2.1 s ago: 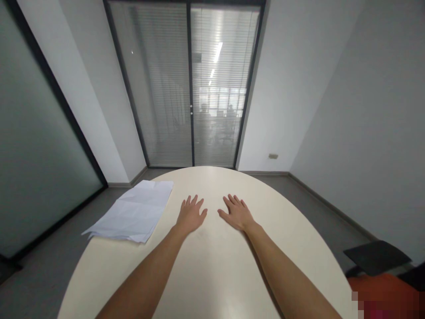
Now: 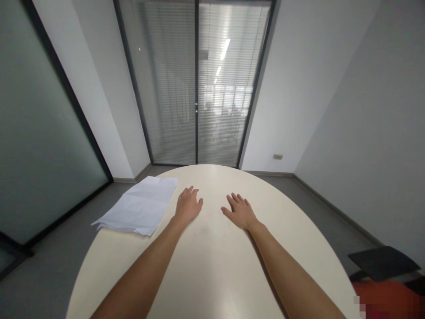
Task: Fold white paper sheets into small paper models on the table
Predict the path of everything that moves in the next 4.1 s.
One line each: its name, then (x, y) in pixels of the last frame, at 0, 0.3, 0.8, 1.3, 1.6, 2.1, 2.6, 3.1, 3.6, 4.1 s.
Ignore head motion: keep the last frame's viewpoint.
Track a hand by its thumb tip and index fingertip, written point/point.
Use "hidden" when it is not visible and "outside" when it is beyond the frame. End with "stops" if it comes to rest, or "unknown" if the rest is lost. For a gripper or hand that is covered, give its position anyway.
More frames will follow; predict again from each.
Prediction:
white paper sheet: (142, 205) (142, 204) (142, 202) (148, 197) (186, 200) (215, 214) (228, 221) (227, 221) (225, 219) (222, 216)
left hand: (200, 199)/(197, 190) (179, 193)/(174, 186) (169, 196)/(168, 196) (176, 184)/(175, 186) (210, 203)/(210, 206) (223, 220)/(220, 208) (217, 216)/(216, 203) (217, 215)/(208, 201) (217, 213)/(208, 199) (220, 211)/(219, 200)
right hand: (223, 208)/(228, 196) (223, 208)/(228, 196) (222, 209)/(228, 197) (222, 209)/(228, 197) (236, 194)/(235, 192) (251, 175)/(243, 175) (214, 203)/(212, 200) (229, 203)/(238, 195) (217, 215)/(216, 204) (230, 214)/(237, 201)

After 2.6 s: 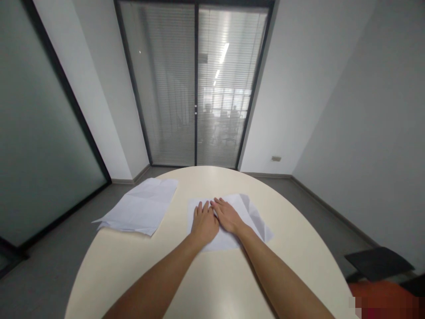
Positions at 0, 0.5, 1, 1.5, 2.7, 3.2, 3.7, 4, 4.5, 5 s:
white paper sheet: (226, 222) (225, 222) (223, 220) (220, 217) (216, 210) (216, 209) (217, 207) (218, 207) (220, 216) (229, 225)
left hand: (215, 217)/(214, 204) (216, 216)/(206, 203) (215, 214)/(207, 201) (218, 212)/(217, 201) (216, 216)/(217, 208) (216, 217)/(218, 210) (218, 234)/(219, 221) (215, 228)/(215, 222) (211, 220)/(213, 216) (214, 233)/(217, 213)
right hand: (212, 204)/(210, 201) (227, 204)/(236, 196) (215, 216)/(215, 205) (228, 215)/(235, 202) (226, 223)/(222, 211) (229, 245)/(222, 215) (229, 236)/(224, 214) (232, 233)/(227, 215) (234, 225)/(230, 220) (241, 208)/(241, 201)

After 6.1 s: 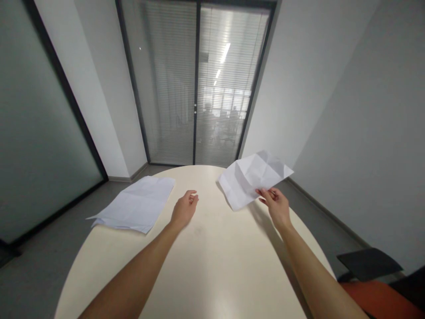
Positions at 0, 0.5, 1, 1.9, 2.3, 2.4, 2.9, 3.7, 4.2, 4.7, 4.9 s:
white paper sheet: (252, 178) (222, 189) (218, 218) (226, 234) (219, 220) (219, 219) (219, 219) (213, 212) stops
left hand: (197, 196)/(197, 193) (177, 181)/(186, 181) (204, 209)/(204, 194) (224, 250)/(224, 215) (216, 230)/(214, 209) (214, 228)/(214, 210) (209, 244)/(215, 220) (209, 232)/(209, 213) (208, 242)/(210, 215) (206, 237)/(209, 216) (206, 234)/(208, 217)
right hand: (261, 189)/(264, 191) (241, 207)/(239, 206) (245, 222)/(236, 222) (233, 214)/(232, 202) unknown

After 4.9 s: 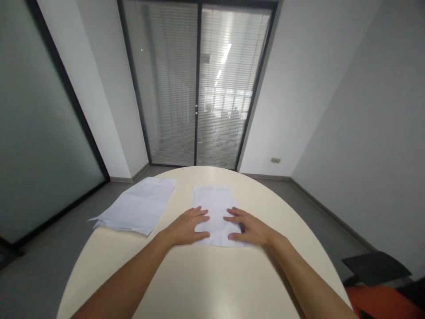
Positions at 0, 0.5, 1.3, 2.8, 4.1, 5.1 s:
white paper sheet: (216, 213) (213, 206) (218, 203) (216, 212) (217, 224) (215, 223)
left hand: (208, 236)/(210, 219) (203, 221)/(204, 218) unknown
right hand: (231, 239)/(225, 218) (238, 232)/(229, 214) (244, 208)/(240, 212) (235, 217)/(232, 211) (221, 228)/(219, 211) (221, 226)/(218, 213)

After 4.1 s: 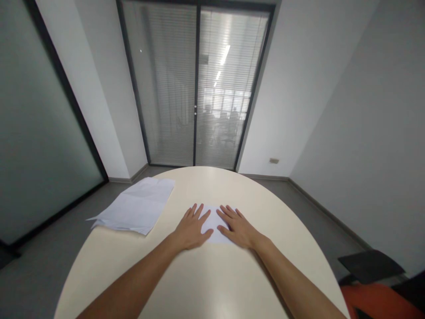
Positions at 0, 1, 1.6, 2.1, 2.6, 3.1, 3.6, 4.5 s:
white paper sheet: (214, 223) (213, 223) (215, 228) (219, 240) (210, 226) (211, 221) (212, 215) (211, 212)
left hand: (212, 230)/(209, 211) (209, 226)/(208, 211) (208, 233)/(212, 217) (218, 259)/(226, 242) (212, 232)/(217, 219) (198, 216)/(200, 208) (208, 225)/(210, 216) (208, 225)/(209, 218)
right hand: (219, 227)/(217, 211) (219, 225)/(216, 213) (217, 224)/(214, 217) (220, 221)/(213, 213) (216, 229)/(208, 216) (220, 226)/(215, 214) (221, 222)/(216, 215) (221, 239)/(217, 215)

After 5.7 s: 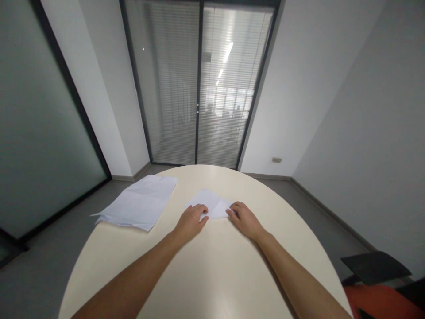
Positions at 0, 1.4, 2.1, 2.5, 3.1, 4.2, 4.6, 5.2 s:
white paper sheet: (210, 206) (213, 212) (212, 216) (212, 217) (211, 216) (212, 220) (213, 219) (215, 214)
left hand: (206, 217)/(209, 214) (214, 228)/(220, 221) (214, 231)/(225, 226) (213, 231)/(224, 225) (213, 232)/(221, 221) (211, 224)/(219, 218) (210, 220)/(217, 216) (213, 221)/(217, 217)
right hand: (227, 210)/(229, 217) (225, 218)/(224, 206) (227, 217)/(223, 207) (226, 220)/(223, 207) (223, 229)/(220, 216) (223, 226)/(221, 217) (225, 224)/(217, 220) (227, 227)/(221, 218)

